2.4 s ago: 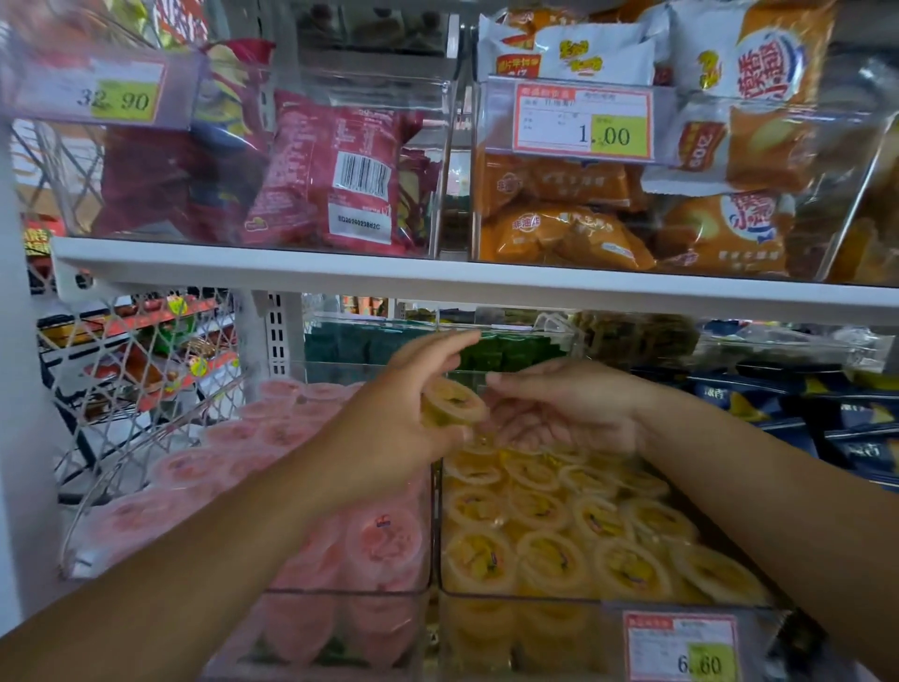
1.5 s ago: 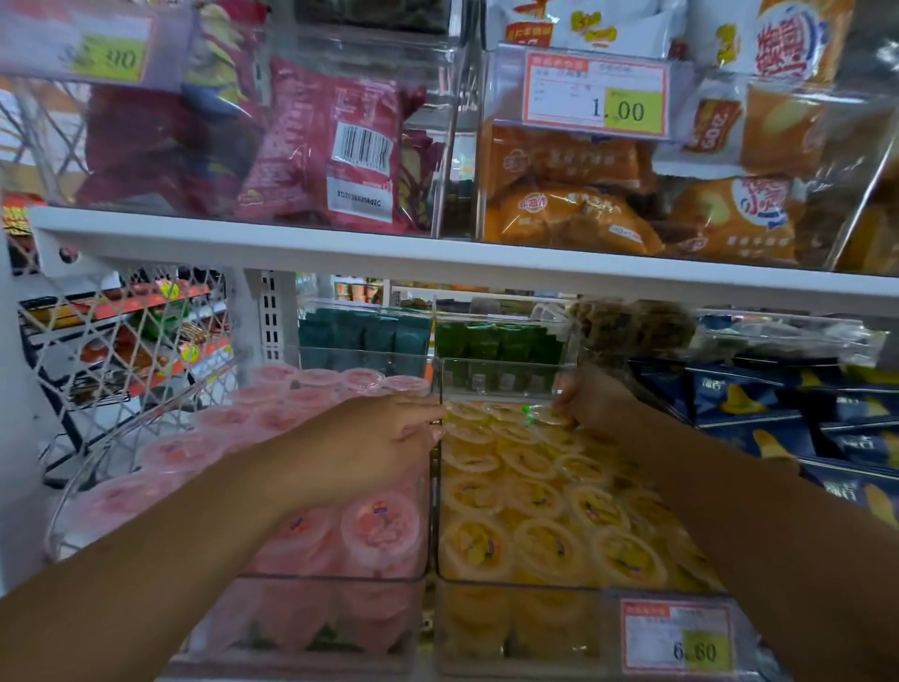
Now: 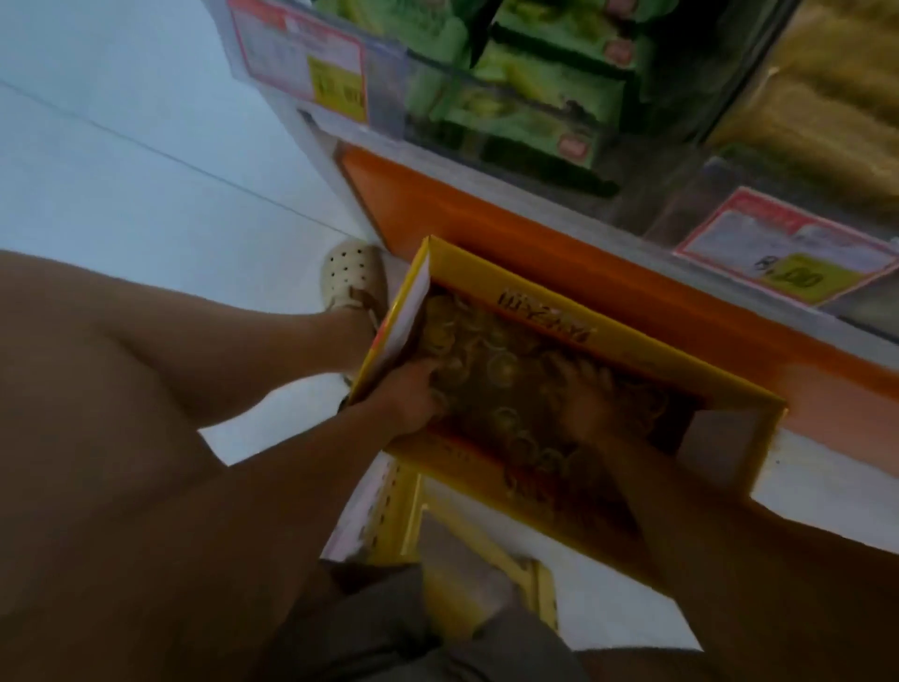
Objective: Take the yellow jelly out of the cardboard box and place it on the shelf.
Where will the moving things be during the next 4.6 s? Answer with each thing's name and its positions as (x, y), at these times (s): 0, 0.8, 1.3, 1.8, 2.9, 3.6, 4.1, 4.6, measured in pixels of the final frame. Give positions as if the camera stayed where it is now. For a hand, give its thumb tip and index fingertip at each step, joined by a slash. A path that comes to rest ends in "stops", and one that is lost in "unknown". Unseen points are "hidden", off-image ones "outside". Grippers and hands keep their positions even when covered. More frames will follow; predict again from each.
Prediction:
yellow jelly cup: hidden hidden hidden hidden (591, 426) (607, 406) (720, 373) hidden
yellow jelly cup: hidden hidden hidden hidden (530, 440) (548, 445) (621, 452) hidden
yellow jelly cup: hidden hidden (533, 404) (530, 417) (628, 461) (644, 470) (757, 485) hidden
yellow jelly cup: hidden hidden hidden (549, 454) (615, 501) (650, 528) (732, 573) hidden
left hand: (449, 398)/(454, 370) (444, 401)/(438, 367) (438, 397)/(438, 377) (432, 385)/(438, 388) (599, 426)/(597, 413) (602, 419)/(615, 387) (750, 394)/(778, 348) unknown
right hand: (543, 383)/(555, 355) (516, 403)/(519, 370) (538, 412)/(541, 388) (532, 420)/(539, 392) (604, 454)/(606, 416) (674, 456)/(652, 421) (792, 486)/(746, 427) unknown

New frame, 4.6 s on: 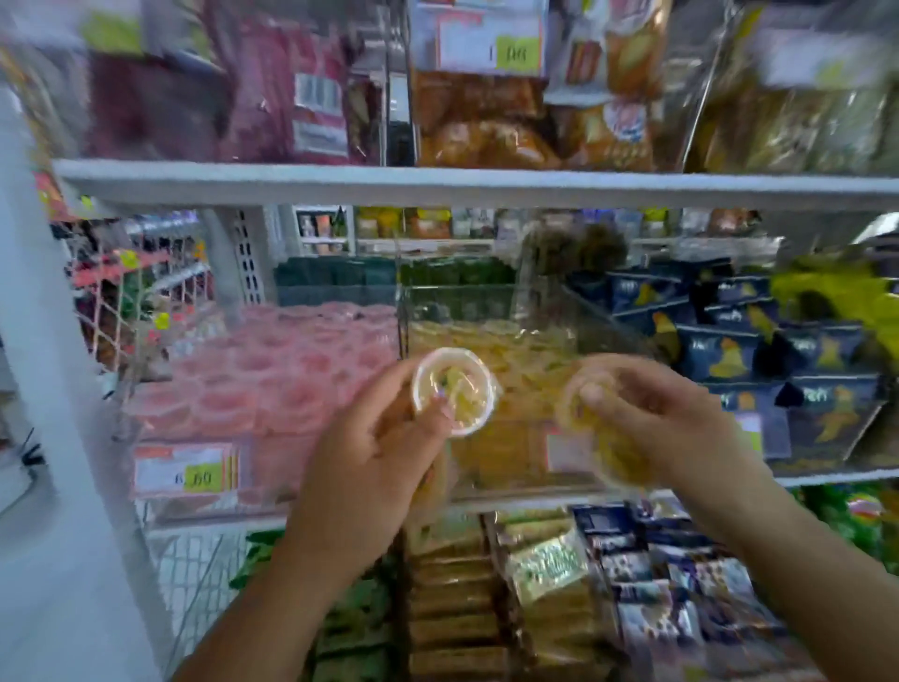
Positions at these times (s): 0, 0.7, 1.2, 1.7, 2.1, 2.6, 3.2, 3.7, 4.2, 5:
yellow jelly cup: (454, 391) (385, 279) (371, 286) (370, 309) (384, 328) (502, 340) (516, 387) hidden hidden hidden
yellow jelly cup: (428, 485) (357, 328) (344, 340) (341, 376) (354, 393) (403, 378) (471, 348) (556, 375) (554, 379) (561, 382)
yellow jelly cup: (590, 401) (541, 313) hidden hidden hidden hidden hidden hidden hidden hidden
yellow jelly cup: (625, 453) (564, 295) (516, 321) (428, 331) (441, 377) (446, 377) hidden hidden hidden hidden
left hand: (450, 404)/(457, 360) (385, 280)/(396, 252) (377, 286)/(383, 258) (374, 307)/(383, 276) (387, 327)/(394, 285) (424, 301)/(439, 288) (490, 331)/(468, 275) (475, 412)/(538, 362) (463, 409)/(527, 351) (463, 646)/(486, 606)
right hand: (578, 392)/(567, 377) (534, 290)/(538, 289) (479, 319)/(486, 326) (432, 343)/(426, 329) (449, 390)/(437, 361) (512, 340)/(508, 339) (493, 331)/(478, 336) (565, 375)/(562, 366) (560, 377)/(554, 367) (551, 673)/(523, 660)

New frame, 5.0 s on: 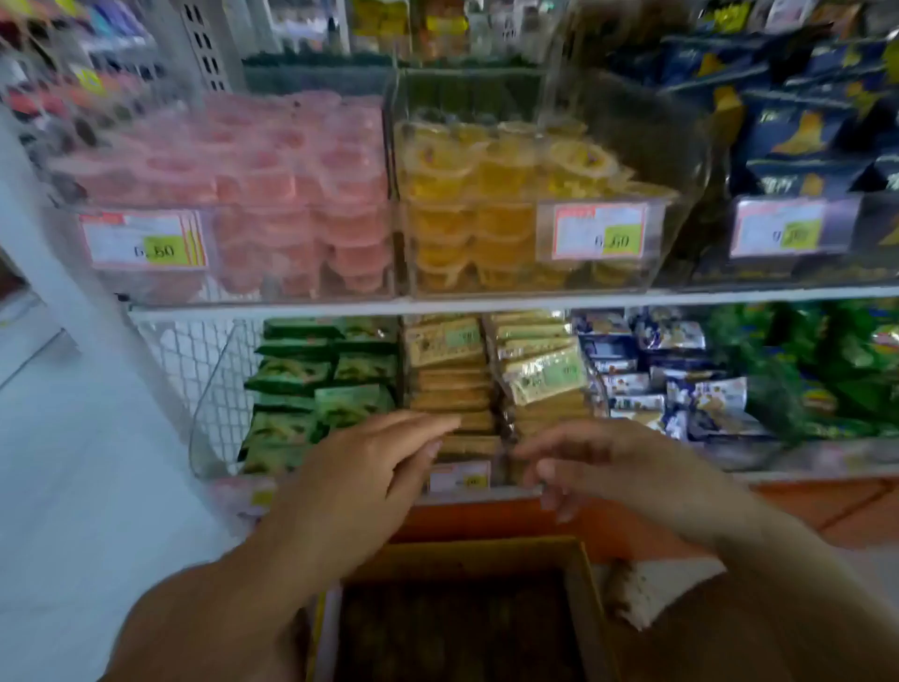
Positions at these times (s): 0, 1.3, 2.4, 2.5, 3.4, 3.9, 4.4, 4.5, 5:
yellow jelly cup: hidden hidden outside outside (479, 668) (505, 659) (546, 557) (562, 511) (669, 168)
yellow jelly cup: hidden hidden outside outside outside outside (589, 626) (609, 585) (708, 252)
yellow jelly cup: hidden hidden hidden hidden (443, 655) (460, 660) (493, 556) (507, 520) (472, 316)
yellow jelly cup: hidden hidden hidden hidden outside outside (500, 607) (510, 573) (464, 383)
left hand: (448, 436)/(474, 408) outside outside outside (466, 664)/(460, 634) (489, 653)/(486, 635) (530, 574)/(521, 537) (546, 537)/(536, 501) (497, 316)/(514, 276)
right hand: (534, 464)/(508, 454) (512, 662)/(523, 613) outside/(476, 678) (473, 681)/(470, 667) (480, 666)/(472, 632) (511, 644)/(495, 638) (566, 566)/(549, 556) (584, 521)/(567, 518) (699, 167)/(675, 189)

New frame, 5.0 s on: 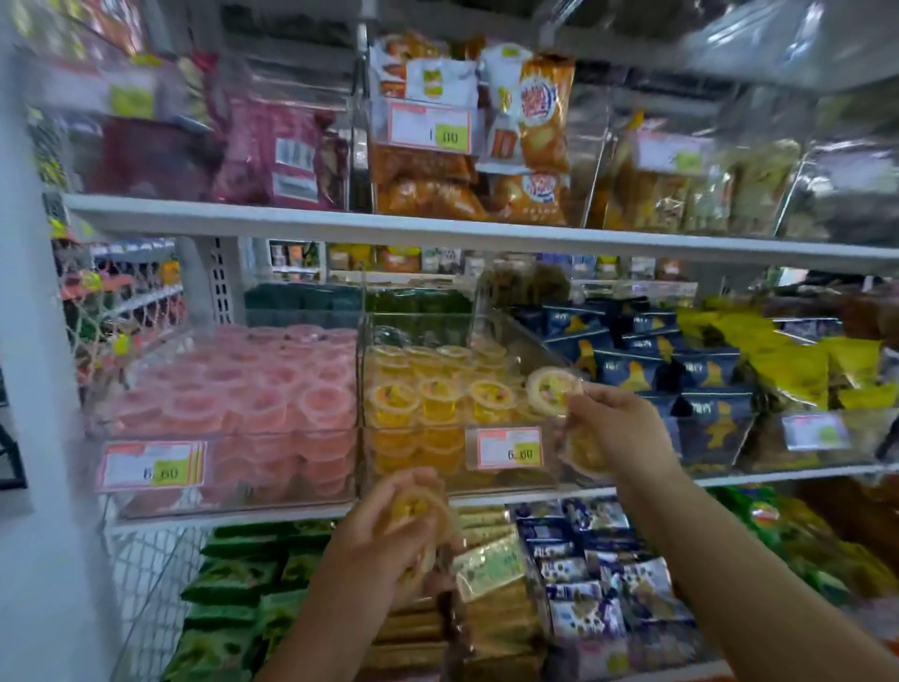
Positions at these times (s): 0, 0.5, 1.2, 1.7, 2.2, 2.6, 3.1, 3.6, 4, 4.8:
yellow jelly cup: (586, 450) (596, 421) (410, 366) (380, 364) (380, 364) (380, 364) hidden hidden hidden hidden
yellow jelly cup: (417, 513) (402, 489) (328, 461) (327, 429) (442, 353) (437, 368) hidden hidden hidden hidden
yellow jelly cup: (412, 570) (397, 538) (354, 502) (322, 476) (320, 437) (337, 394) (488, 337) (482, 371) hidden hidden
left hand: (436, 510)/(446, 482) (422, 484)/(427, 457) (355, 462)/(360, 436) (345, 424)/(348, 396) (336, 420)/(356, 391) (349, 357)/(360, 333) (439, 402)/(455, 340) (409, 410)/(439, 374) (421, 391)/(444, 354) outside
right hand: (567, 396)/(555, 409) (557, 386)/(554, 401) (370, 354)/(390, 361) (351, 352)/(353, 359) (456, 346)/(454, 349) (436, 333)/(426, 331) (498, 334)/(495, 331) (490, 359)/(476, 355) (485, 397)/(464, 370) outside

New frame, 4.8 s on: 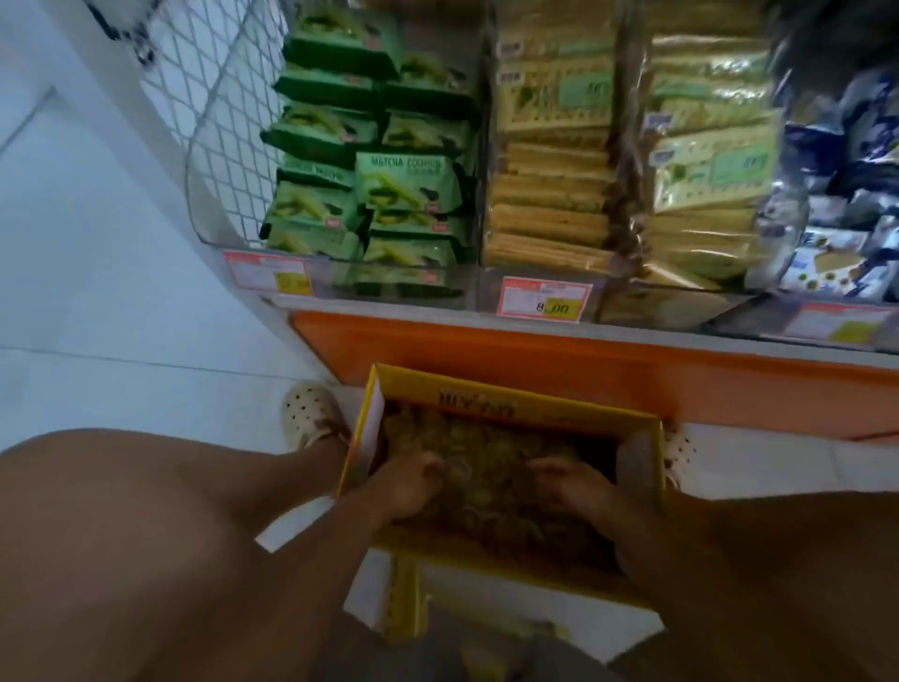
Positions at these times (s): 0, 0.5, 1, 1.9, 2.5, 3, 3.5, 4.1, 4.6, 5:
yellow jelly cup: hidden hidden hidden (492, 473) (503, 486) (499, 471) (493, 453) (601, 427) hidden hidden
yellow jelly cup: hidden hidden hidden hidden hidden hidden (495, 479) (606, 472) hidden hidden
yellow jelly cup: hidden hidden hidden hidden hidden hidden (459, 457) (526, 395) hidden hidden
yellow jelly cup: hidden hidden hidden hidden (439, 502) (408, 503) (432, 492) (486, 452) (562, 145) hidden
left hand: (443, 476)/(447, 470) (411, 493)/(413, 477) (407, 493)/(408, 480) (437, 501)/(432, 483) (447, 502)/(454, 491) (417, 472)/(419, 480) (465, 450)/(458, 442) (534, 391)/(539, 380) unknown
right hand: (545, 478)/(531, 472) (483, 485)/(486, 452) (481, 510)/(481, 474) (487, 501)/(478, 469) (492, 485)/(503, 460) (467, 458)/(482, 459) (468, 458)/(467, 464) (596, 408)/(581, 393) unknown

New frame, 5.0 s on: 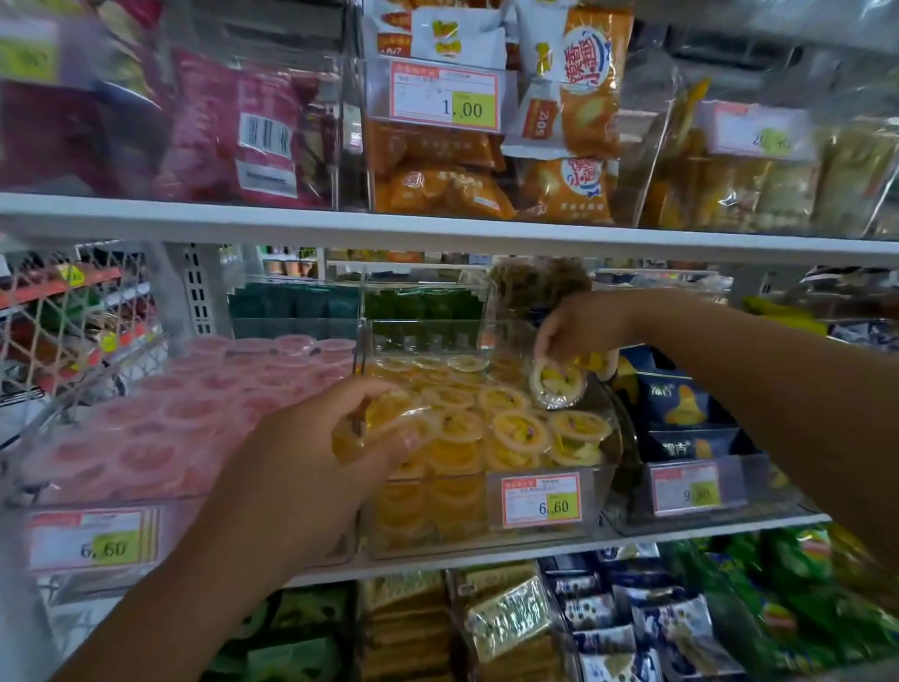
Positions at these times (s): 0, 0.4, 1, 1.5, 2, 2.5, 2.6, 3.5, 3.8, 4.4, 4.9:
yellow jelly cup: (558, 381) (553, 397) stops
yellow jelly cup: (597, 361) (580, 358) (582, 365) (577, 351) (446, 361) (398, 373) (396, 372) hidden hidden hidden hidden
yellow jelly cup: (399, 419) (380, 411) (365, 410) (356, 416) (304, 413) (266, 413) (276, 415) (369, 410) (381, 421) (405, 429) (422, 424)
yellow jelly cup: (348, 440) (329, 438) (312, 436) (302, 444) (253, 445) (208, 449) (219, 450) (317, 440) (331, 446) (353, 455) (377, 444)
left hand: (421, 431)/(421, 394) (393, 429)/(392, 388) (390, 426)/(386, 395) (379, 435)/(380, 402) (326, 439)/(329, 394) (291, 443)/(290, 394) (298, 446)/(299, 395) (393, 436)/(393, 397) (403, 445)/(404, 397) (428, 450)/(420, 392) (455, 441)/(435, 380)
right hand: (550, 358)/(538, 365) (553, 385)/(537, 391) (551, 382)/(535, 394) (538, 357)/(530, 362) (415, 351)/(429, 345) (398, 369)/(374, 360) (396, 367)/(373, 358) (582, 401)/(545, 382) (573, 409)/(545, 385) (564, 413)/(546, 386) (530, 367)/(499, 336)

